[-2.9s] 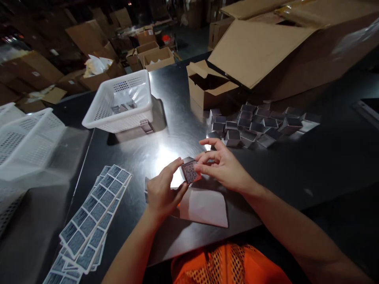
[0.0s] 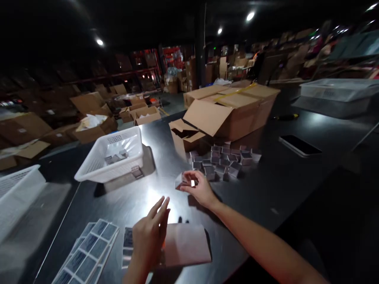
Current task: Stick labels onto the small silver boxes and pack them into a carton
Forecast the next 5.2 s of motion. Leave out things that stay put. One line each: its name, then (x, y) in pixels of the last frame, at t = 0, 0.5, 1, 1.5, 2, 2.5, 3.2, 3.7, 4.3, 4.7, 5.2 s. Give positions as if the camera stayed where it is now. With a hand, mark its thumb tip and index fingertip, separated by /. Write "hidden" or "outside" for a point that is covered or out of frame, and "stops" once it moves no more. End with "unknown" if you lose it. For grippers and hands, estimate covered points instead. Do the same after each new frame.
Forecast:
small silver box: (182, 182) (186, 179) (189, 174) stops
small silver box: (137, 171) (137, 171) (137, 171) (137, 171) (138, 172) (141, 174) (171, 199) (174, 204) (174, 211) stops
white label backing sheet: (172, 245) (172, 245) (158, 232) (157, 230) (157, 229) (169, 234) (193, 248) stops
dark printed label: hidden hidden hidden (154, 219) hidden hidden hidden (184, 172) (181, 176) (177, 207) (176, 207)
left hand: (163, 209)/(168, 200) (156, 205)/(157, 199) (142, 200)/(145, 196) (139, 200)/(141, 199) (136, 201)/(139, 206) (144, 202)/(147, 207) (171, 207)/(162, 199) (172, 213)/(161, 205) (172, 215)/(167, 199) stops
right hand: (178, 188)/(183, 176) (190, 181)/(185, 176) (158, 220)/(155, 211) (153, 219)/(153, 213) (131, 180)/(131, 176) (129, 178)/(129, 174) (168, 208)/(183, 193) (175, 197)/(189, 178) (181, 185)/(189, 176) (178, 203)/(181, 184) (176, 202)/(183, 186)

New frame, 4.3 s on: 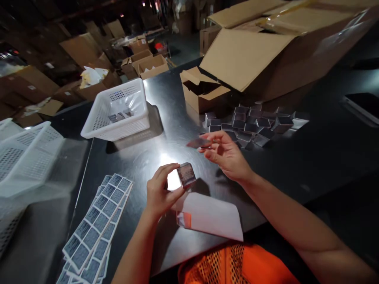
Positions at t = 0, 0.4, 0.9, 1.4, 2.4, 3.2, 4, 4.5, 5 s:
small silver box: (187, 174) (189, 176) (188, 175) (188, 175) (167, 163) (174, 166) (190, 178) (190, 177) (193, 160)
white label backing sheet: (207, 215) (207, 215) (207, 215) (207, 215) (194, 206) (208, 221) stops
dark printed label: (199, 143) (192, 177) (191, 176) (190, 176) (166, 162) (169, 169) (181, 180) (181, 179) hidden
dark printed label: (186, 220) (186, 220) (186, 220) (186, 220) hidden (199, 173) (193, 180) (192, 180) (192, 160)
left hand: (185, 181)/(179, 166) (185, 182)/(180, 168) (186, 183)/(182, 167) (187, 183)/(182, 168) (172, 165)/(159, 163) (176, 175)/(164, 163) (189, 186)/(180, 171) (189, 187)/(181, 171) (180, 177)/(169, 160)
right hand: (200, 155)/(209, 144) (193, 173)/(198, 152) (190, 172)/(199, 154) (188, 173)/(198, 154) (182, 198)/(183, 197) (205, 167)/(208, 166) (194, 176)/(198, 149) (193, 176)/(199, 150) (193, 168)/(190, 151)

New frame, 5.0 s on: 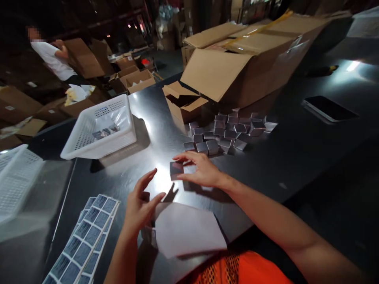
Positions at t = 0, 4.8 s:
white label backing sheet: (185, 230) outside
left hand: (164, 189)/(154, 172) outside

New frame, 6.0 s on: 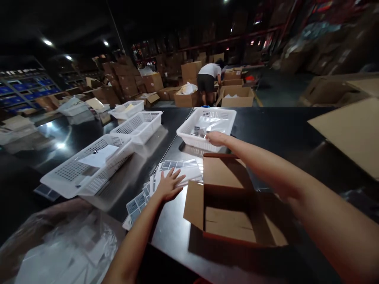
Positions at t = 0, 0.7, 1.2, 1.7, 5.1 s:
small open cardboard carton: (231, 209) (231, 209) (231, 209) (233, 209) (263, 212)
white plastic basket with silver boxes: (208, 128) (199, 134) (186, 137) stops
stack of label sheets: (163, 187) (155, 186) (161, 179) (175, 171) (175, 171)
left hand: (181, 187)/(184, 176) (178, 175)/(181, 168) (174, 175)/(172, 166) (224, 246)/(223, 222) (253, 249)/(258, 249)
right hand: (206, 145)/(207, 141) (180, 147)/(183, 144) (214, 148)/(209, 133) (331, 243)/(323, 211) (249, 222)/(252, 217)

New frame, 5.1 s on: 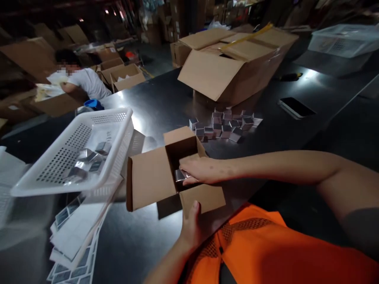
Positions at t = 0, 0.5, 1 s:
small open cardboard carton: (184, 170) (174, 182) (172, 177)
row of small silver boxes: (181, 175) (186, 185) (186, 185)
left hand: (194, 199)/(199, 190) (186, 206)/(186, 196) (186, 206)/(197, 200)
right hand: (183, 184)/(184, 175) (182, 157)/(175, 147) (202, 140)/(199, 130)

